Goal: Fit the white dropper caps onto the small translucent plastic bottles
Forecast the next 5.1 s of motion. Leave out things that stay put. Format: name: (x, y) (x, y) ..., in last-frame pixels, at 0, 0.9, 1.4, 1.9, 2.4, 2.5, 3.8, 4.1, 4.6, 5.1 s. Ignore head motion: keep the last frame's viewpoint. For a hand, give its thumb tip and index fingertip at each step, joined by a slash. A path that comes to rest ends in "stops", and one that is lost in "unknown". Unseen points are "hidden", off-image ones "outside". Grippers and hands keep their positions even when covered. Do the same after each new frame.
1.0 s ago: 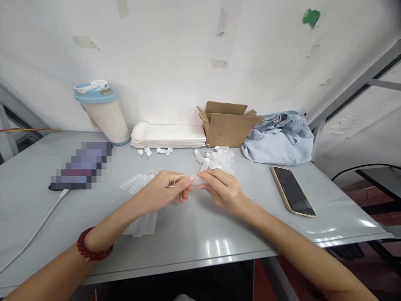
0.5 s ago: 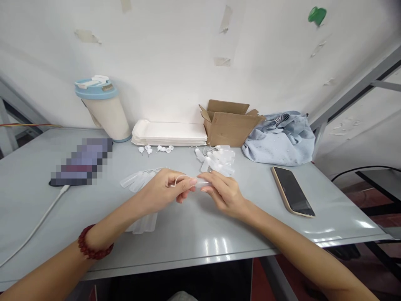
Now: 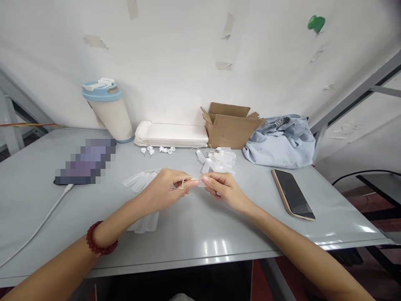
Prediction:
small translucent plastic bottle: (202, 181) (220, 162) hidden hidden hidden hidden hidden hidden hidden hidden
small translucent plastic bottle: (152, 221) (152, 221) (152, 221) (158, 213) (178, 203) (182, 199) (196, 183) stops
white dropper cap: (143, 150) (146, 152) (151, 154) (156, 157) (164, 160) (168, 166) (189, 176) stops
left hand: (198, 181)/(186, 195) (142, 157)/(150, 153) unknown
right hand: (203, 178)/(201, 189) (217, 163)/(215, 152) (171, 255)/(158, 226) (164, 267)/(150, 230) (182, 221)/(174, 220) (186, 214)/(181, 218) (196, 190)/(198, 192) (196, 190)/(196, 191) stops

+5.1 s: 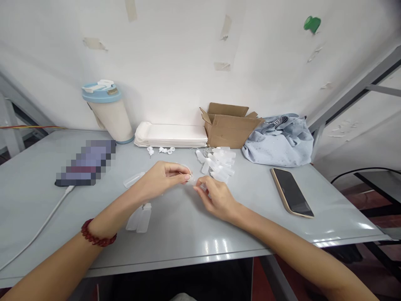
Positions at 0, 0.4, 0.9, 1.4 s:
left hand: (192, 175)/(191, 178) (193, 176)/(185, 189) (195, 177)/(193, 184) (197, 181)/(189, 193)
right hand: (197, 189)/(196, 188) (198, 188)/(196, 188) (201, 184)/(200, 180) (204, 182)/(202, 181)

